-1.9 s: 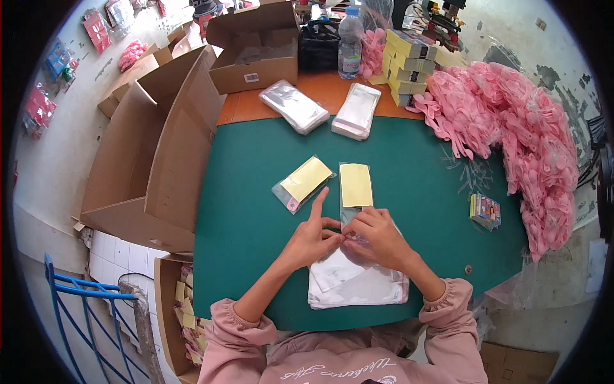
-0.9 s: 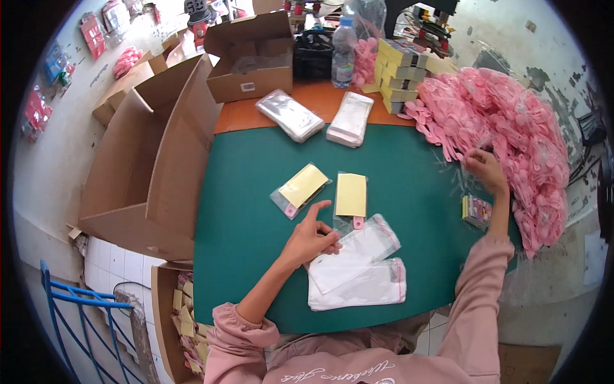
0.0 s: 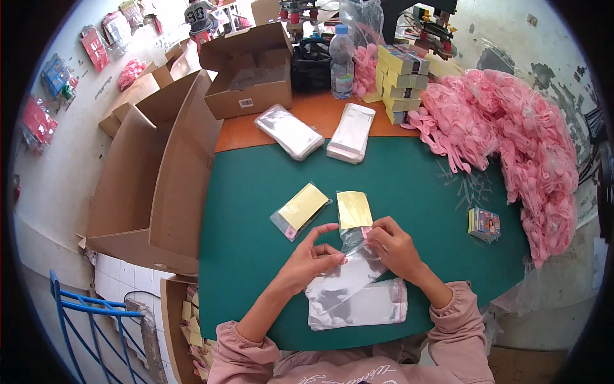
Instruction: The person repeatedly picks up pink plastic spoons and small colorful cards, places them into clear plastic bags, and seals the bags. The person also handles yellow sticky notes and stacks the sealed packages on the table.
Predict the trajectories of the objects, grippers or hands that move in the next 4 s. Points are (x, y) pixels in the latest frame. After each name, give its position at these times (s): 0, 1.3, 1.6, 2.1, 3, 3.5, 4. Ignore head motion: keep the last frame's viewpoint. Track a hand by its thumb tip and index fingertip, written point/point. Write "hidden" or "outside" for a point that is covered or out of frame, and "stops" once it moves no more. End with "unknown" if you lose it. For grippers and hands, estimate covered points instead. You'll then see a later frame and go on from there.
bagged yellow card and spoon: (301, 210) (301, 210) (301, 210) (296, 205) (253, 182) (266, 176) (255, 181)
bagged yellow card and spoon: (354, 214) (346, 221) (346, 220) (335, 216) (267, 189) (281, 185) (269, 189)
bunch of pink plastic spoons: (444, 146) (444, 146) (444, 146) (444, 146) (438, 174) (434, 182) (434, 182)
left hand: (341, 258)/(336, 229) (338, 239)/(336, 242) (338, 245)/(338, 229) (331, 233)/(331, 221) (275, 207)/(262, 198) (291, 205)/(278, 194) (277, 209)/(264, 198)
right hand: (370, 245)/(371, 240) (366, 236)/(372, 237) (367, 238)/(363, 224) (378, 223)/(373, 208) (432, 173)/(436, 160) (434, 132)/(437, 119) (448, 153)/(444, 149)

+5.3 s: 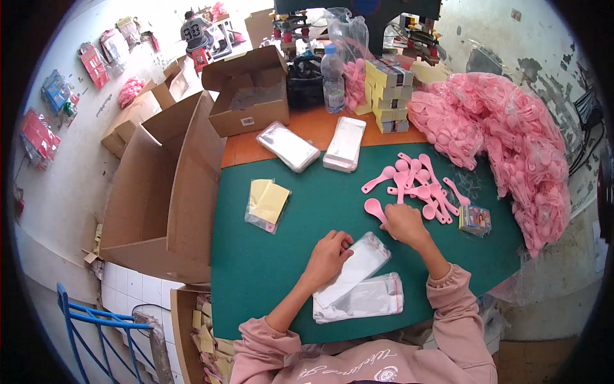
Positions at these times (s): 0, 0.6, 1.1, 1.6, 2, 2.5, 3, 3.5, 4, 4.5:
pink plastic spoon: (380, 216) (412, 226) (392, 253) (385, 253) (351, 271) (344, 270) (344, 272) (338, 273) (339, 274) (348, 280)
colorful card with yellow back: hidden hidden hidden hidden (472, 217) (476, 216) (397, 237) (394, 243) (394, 249) (374, 260)
left hand: (351, 251)/(346, 242) (360, 258)/(366, 242) (360, 255)/(361, 233) (365, 255)/(365, 237) (368, 243)/(374, 256) (363, 236)/(372, 245) (367, 239)/(372, 248) (364, 241)/(370, 249) (365, 245)/(369, 251) (367, 257)/(366, 232)
right hand: (383, 228)/(392, 216) (424, 235)/(425, 225) (412, 245)/(413, 239) (407, 240)/(415, 236) (401, 254)/(389, 252) (491, 215)/(495, 216) (417, 229)/(419, 224) (411, 234)/(413, 230) (410, 241)/(411, 237) (378, 267)/(381, 253)

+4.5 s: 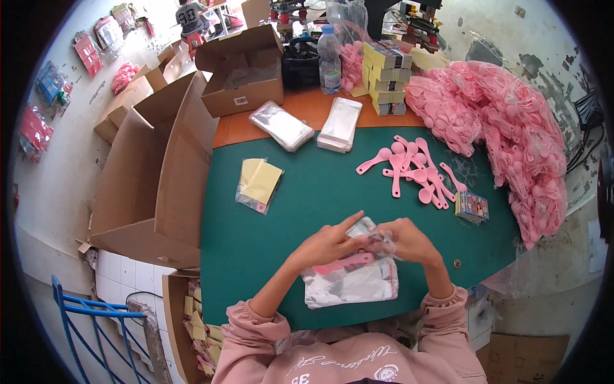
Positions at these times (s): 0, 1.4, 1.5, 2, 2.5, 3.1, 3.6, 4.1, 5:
pink plastic spoon: (342, 264) hidden hidden (351, 235) (351, 236) (351, 236) hidden hidden (351, 234)
clear plastic bag: (347, 259) (345, 218) (345, 218) (343, 215) (344, 218) (344, 218) (343, 214) (344, 209) (342, 214)
colorful card with yellow back: (369, 244) (342, 210) (342, 211) (340, 207) (342, 211) (341, 211) (341, 207) (341, 202) (341, 207)
left hand: (362, 241)/(362, 216) (338, 249)/(331, 222) (338, 250)/(331, 223) (337, 245)/(326, 217) (338, 250)/(325, 215) (337, 247)/(328, 217) (340, 252)/(325, 212) (337, 253)/(323, 212) (335, 247)/(315, 214)
right hand: (373, 252)/(376, 237) (348, 262)/(350, 255) (348, 262)/(349, 255) (351, 268)/(352, 260) (345, 263)/(346, 255) (348, 263)/(349, 258) (352, 250)/(350, 242) (351, 248)/(348, 238) (353, 265)/(357, 259)

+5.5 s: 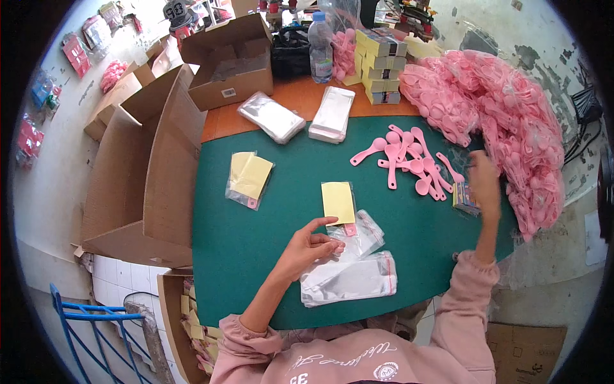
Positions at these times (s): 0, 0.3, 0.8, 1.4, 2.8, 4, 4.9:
pink plastic spoon: (350, 228) (349, 228) (347, 228) (350, 226) (280, 207) stops
clear plastic bag: (340, 209) (341, 204) (334, 209) (335, 207) (274, 187) stops
colorful card with yellow back: (338, 203) (341, 198) (333, 203) (333, 202) (275, 181) stops
pink plastic spoon: (392, 165) (392, 165) (392, 165) (392, 165) (384, 198) (378, 192) (356, 219)
clear plastic bag: hidden hidden hidden (341, 252) (339, 250) (339, 242) (347, 230)
left hand: (337, 244)/(337, 221) (335, 240)/(336, 218) (325, 240)/(326, 229) (327, 231)/(321, 232) (344, 229)/(340, 222) (341, 220)/(339, 206) (353, 209)/(367, 215)
right hand: (465, 173)/(465, 158) (357, 237)/(353, 219) (358, 242)/(358, 233) (356, 222)/(362, 222) (398, 182)/(395, 167) (396, 176)/(394, 175) (404, 192)/(380, 192)

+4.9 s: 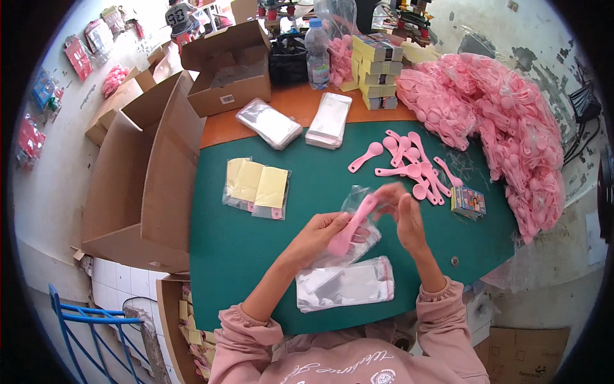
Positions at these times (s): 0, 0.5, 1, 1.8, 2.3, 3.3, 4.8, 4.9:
pink plastic spoon: (352, 225) (326, 250) (328, 251) (330, 258) (355, 239) (345, 212) (348, 219) (345, 220)
clear plastic bag: (343, 235) (337, 242) (336, 244) (331, 254) (345, 239) (337, 196) (340, 200) (336, 202)
colorful card with yellow back: (469, 200) (470, 200) (406, 206) (379, 232) (361, 227) (335, 188) (338, 194) (336, 196)
left hand: (349, 214)/(363, 220) (345, 209)/(359, 217) (351, 216)/(362, 222) (357, 226)/(366, 227) (337, 237)/(346, 211) (321, 226)/(312, 211) (332, 231)/(333, 216) (331, 234)/(331, 219)
right hand: (400, 196)/(376, 197) (482, 200)/(488, 200) (422, 199)/(425, 194) (383, 226)/(389, 219) (372, 226)/(379, 219) (349, 243)/(344, 230) (485, 159)/(484, 156) (477, 157)/(475, 149)

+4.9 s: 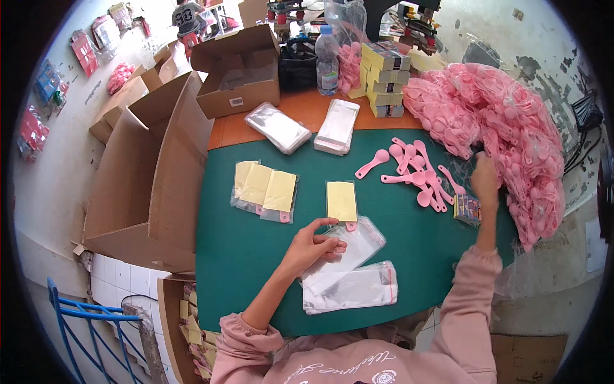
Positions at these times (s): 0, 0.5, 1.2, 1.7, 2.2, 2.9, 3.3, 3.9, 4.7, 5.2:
pink plastic spoon: (350, 226) (351, 226) (353, 227) (353, 233) (354, 231) (294, 213) (294, 213) (294, 213) (294, 213) hidden
clear plastic bag: (342, 207) (339, 209) (343, 209) (342, 213) (342, 212) (293, 191) stops
colorful card with yellow back: (342, 202) (339, 203) (342, 203) (342, 207) (342, 206) (294, 187) stops
pink plastic spoon: (402, 179) (402, 179) (402, 179) (402, 179) (402, 179) (398, 194) (381, 216) (371, 211) (337, 245) (328, 251)
clear plastic bag: (347, 255) (347, 255) (347, 255) (347, 255) (347, 255) (345, 247) (345, 249) (339, 247) (344, 235) (344, 236)
left hand: (336, 239)/(336, 223) (337, 237)/(338, 222) (333, 238)/(330, 234) (332, 236)/(328, 239) (334, 236)/(332, 214) (344, 233)/(342, 224) (338, 225)/(341, 219) (346, 227)/(344, 216) (342, 214)/(355, 227) (342, 209)/(354, 216)
right hand: (479, 165)/(478, 158) (353, 241)/(349, 230) (359, 232)/(362, 227) (360, 227)/(365, 225) (360, 228)/(357, 219) (402, 183)/(401, 171) (390, 196)/(390, 191) (388, 197)/(389, 188) (446, 186)/(440, 180) (494, 202)/(498, 204)

